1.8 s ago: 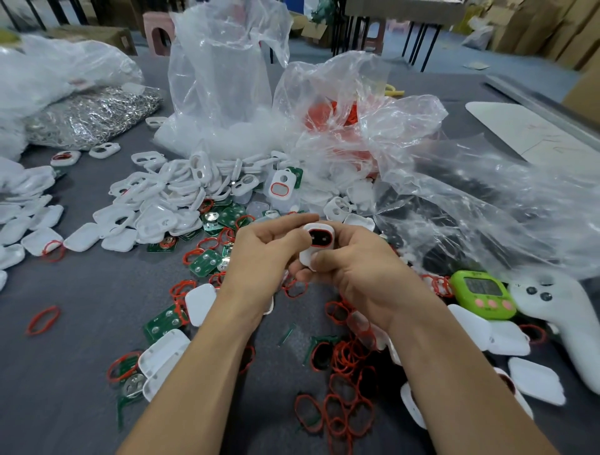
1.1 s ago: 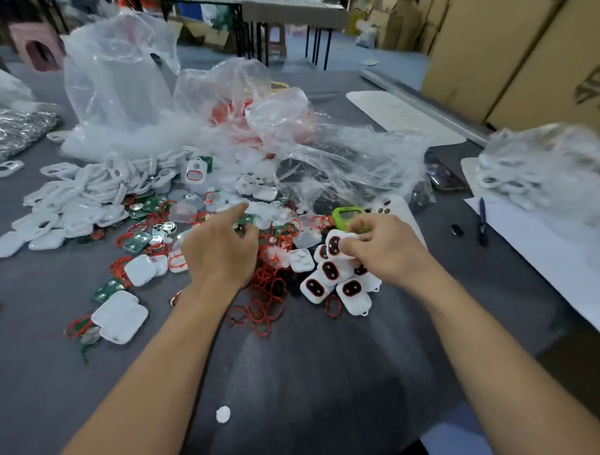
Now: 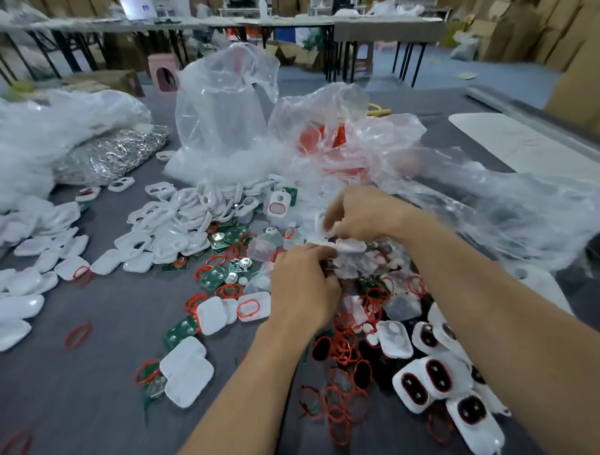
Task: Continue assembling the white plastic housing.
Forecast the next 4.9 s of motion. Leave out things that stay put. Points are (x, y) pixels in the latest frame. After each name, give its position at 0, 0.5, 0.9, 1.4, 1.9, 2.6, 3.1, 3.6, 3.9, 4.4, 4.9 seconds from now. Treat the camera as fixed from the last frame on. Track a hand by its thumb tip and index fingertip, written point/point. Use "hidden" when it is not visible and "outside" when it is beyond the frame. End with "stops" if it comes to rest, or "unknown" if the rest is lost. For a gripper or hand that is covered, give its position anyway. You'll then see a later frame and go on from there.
white housing front shell: hidden hidden hidden hidden (291, 227) (294, 238) (297, 241) (296, 244) (284, 233) (292, 240) (299, 250)
red oval trim ring: hidden hidden hidden hidden hidden hidden hidden hidden hidden (321, 252) (333, 235)
white shell with red trim: (277, 205) (279, 209) (279, 213) (281, 220) hidden hidden hidden hidden hidden hidden hidden
left hand: (326, 274)/(337, 255) (266, 251)/(258, 232) (219, 246)/(175, 217) (265, 239)/(266, 202) (307, 238)/(294, 200) (296, 241)/(300, 220) (298, 246)/(305, 221) (300, 247)/(303, 223) (283, 234)/(291, 215) (288, 234)/(302, 220) (321, 258)/(313, 234)
right hand: (342, 228)/(322, 227) (235, 228)/(231, 172) (262, 224)/(249, 221) (300, 218)/(297, 214) (337, 217)/(325, 229) (318, 299)/(318, 291) (314, 283)/(313, 268) (318, 252)/(323, 246) (312, 279)/(308, 276) (320, 248)/(317, 244) (332, 230)/(331, 221)

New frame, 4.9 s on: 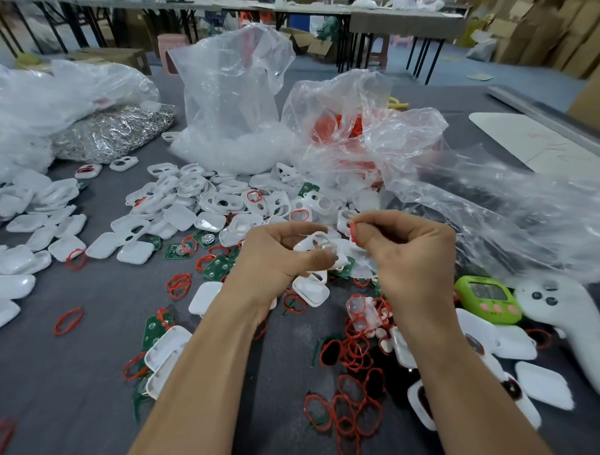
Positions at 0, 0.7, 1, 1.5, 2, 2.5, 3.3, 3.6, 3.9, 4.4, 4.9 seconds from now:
white housing front shell: (314, 246) (327, 248) (330, 250) (331, 255) (325, 262) (328, 257) (336, 248) (339, 252) (339, 249) (337, 232) (338, 240)
red oval trim ring: (352, 232) (336, 245) (338, 248) (336, 252) (333, 252) (334, 249) (338, 240) (341, 243) (339, 240) (336, 234) (339, 242)
left hand: (339, 256)/(330, 230) (332, 262)/(340, 234) (336, 264)/(344, 239) (336, 264)/(349, 241) (327, 270)/(334, 240) (328, 267)/(338, 238) (341, 256)/(344, 227) (349, 262)/(351, 229) (342, 253)/(353, 229) (341, 239)/(336, 222) (339, 235)/(345, 221)
right hand: (352, 226)/(353, 217) (339, 239)/(338, 241) (341, 241)/(342, 246) (340, 244)/(333, 246) (338, 263)/(327, 245) (333, 268)/(333, 235) (349, 247)/(343, 232) (345, 255)/(349, 237) (339, 245)/(346, 231) (341, 237)/(339, 225) (335, 240)/(331, 229)

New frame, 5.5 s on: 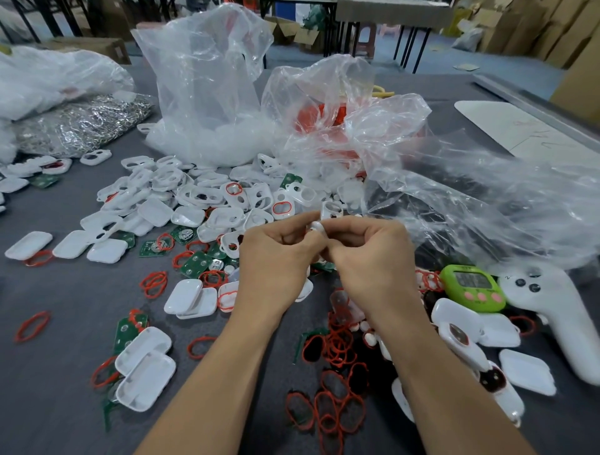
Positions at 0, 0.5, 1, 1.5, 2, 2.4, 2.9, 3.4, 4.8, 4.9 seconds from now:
white housing front shell: (317, 233) (323, 242) (324, 241) (327, 244) (326, 245) (329, 251) (334, 254) (317, 242) (320, 227) (307, 225)
red oval trim ring: hidden hidden (322, 233) (324, 236) (324, 235) (326, 241) (322, 237) (318, 233) (321, 219) (309, 217)
left hand: (321, 229)/(323, 213) (324, 239)/(318, 224) (325, 236)/(322, 216) (318, 233)/(315, 219) (315, 226)/(323, 219) (308, 232)/(314, 246) (321, 237)/(333, 241) (311, 222)/(314, 215) (328, 226)/(338, 225) (305, 217)/(321, 220)
right hand: (316, 231)/(313, 225) (325, 240)/(313, 234) (328, 227)/(326, 226) (324, 230)/(326, 227) (326, 232)/(328, 228) (325, 238)/(325, 234) (327, 234)/(327, 237) (320, 231)/(318, 232) (317, 219)/(309, 230) (323, 214)/(308, 230)

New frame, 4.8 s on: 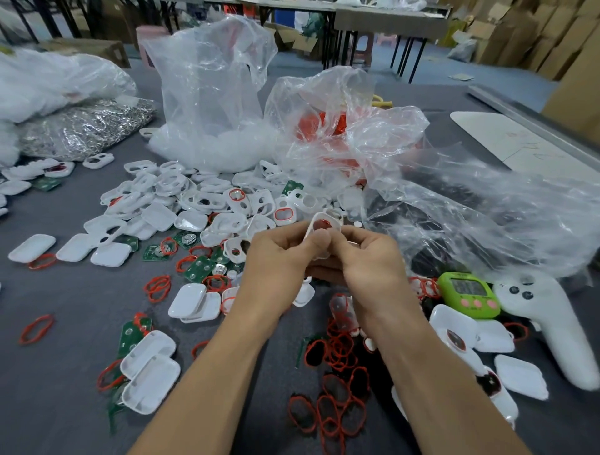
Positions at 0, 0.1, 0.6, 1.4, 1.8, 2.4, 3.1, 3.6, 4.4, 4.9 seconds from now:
white housing front shell: (322, 234) (309, 231) (210, 217) (182, 218) (269, 236) (270, 241) (269, 238) (298, 252) (299, 241) (322, 242)
red oval trim ring: (322, 226) (311, 224) (210, 210) hidden hidden hidden hidden (299, 245) (311, 241) (318, 239)
black oval lens: hidden hidden hidden hidden hidden hidden hidden (349, 237) (322, 227) (319, 239)
left hand: (330, 234)/(339, 232) (307, 224)/(322, 227) (220, 220)/(220, 205) (182, 209)/(193, 199) (278, 234)/(288, 223) (281, 240)/(284, 232) (281, 240)/(287, 231) (302, 241)/(318, 243) (295, 209)/(315, 224) (338, 259)/(327, 220)
right hand: (319, 226)/(311, 237) (324, 221)/(310, 237) (302, 229)/(290, 218) (251, 242)/(229, 241) (393, 281)/(381, 286) (376, 312)/(361, 313) (375, 302)/(366, 286) (347, 248)/(342, 245) (329, 229)/(321, 229) (332, 240)/(324, 245)

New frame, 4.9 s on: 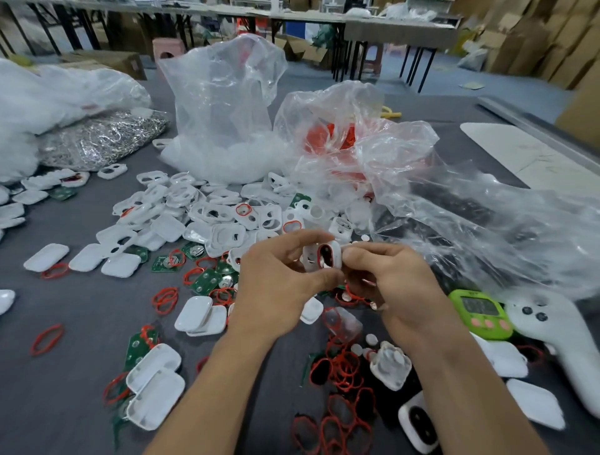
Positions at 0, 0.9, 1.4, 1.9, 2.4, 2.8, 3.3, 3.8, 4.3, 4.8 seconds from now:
white housing front shell: (329, 258) (319, 258) (319, 259) (323, 254) (332, 262) (329, 262) (324, 264) (315, 259) (250, 244) (256, 247)
black oval lens: (326, 255) (322, 257) (324, 260) (326, 253) (337, 258) (327, 259) (324, 255) (314, 251) hidden hidden
left hand: (345, 276)/(334, 236) (320, 260)/(323, 235) (320, 267)/(329, 244) (326, 260)/(326, 229) (340, 269)/(319, 195) (324, 258)/(328, 258) (320, 250)/(342, 257) (312, 254)/(334, 265) (257, 241)/(269, 228) (264, 246)/(275, 228)
right hand: (339, 255)/(331, 261) (325, 257)/(322, 262) (324, 262)/(323, 257) (331, 248)/(337, 251) (339, 253)/(329, 247) (334, 254)/(327, 255) (335, 250)/(325, 249) (349, 235)/(345, 235) (357, 288)/(340, 294) (350, 285)/(346, 291)

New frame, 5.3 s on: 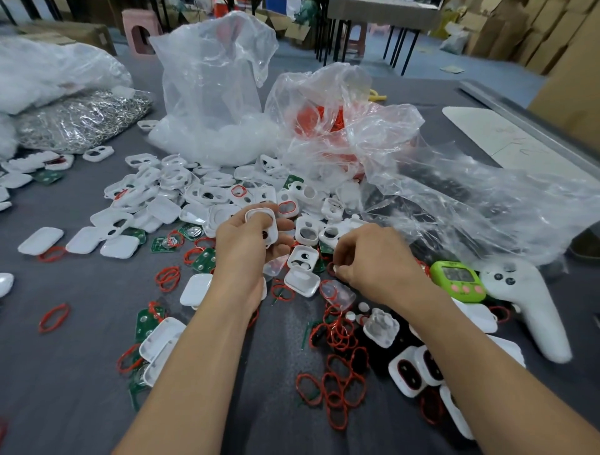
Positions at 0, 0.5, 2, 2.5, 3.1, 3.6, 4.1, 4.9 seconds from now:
white housing front shell: (262, 227) (272, 231) (285, 234) (293, 231) (285, 231) (232, 229) (231, 228) (282, 243)
black oval lens: hidden hidden (283, 228) (291, 224) (283, 224) (229, 223) (229, 223) (283, 235)
left hand: (268, 226)/(281, 214) (278, 229)/(296, 216) (260, 205)/(297, 210) (271, 200)/(306, 209) (263, 198)/(297, 208) (211, 199)/(237, 205) (215, 198)/(235, 206) (291, 204)/(313, 213)
right hand: (338, 269)/(341, 270) (311, 239)/(316, 230) (331, 204)/(328, 225) (291, 234)/(296, 213) (329, 211)/(323, 204) (291, 181)/(272, 168) (265, 179)/(265, 185) (300, 225)/(286, 211)

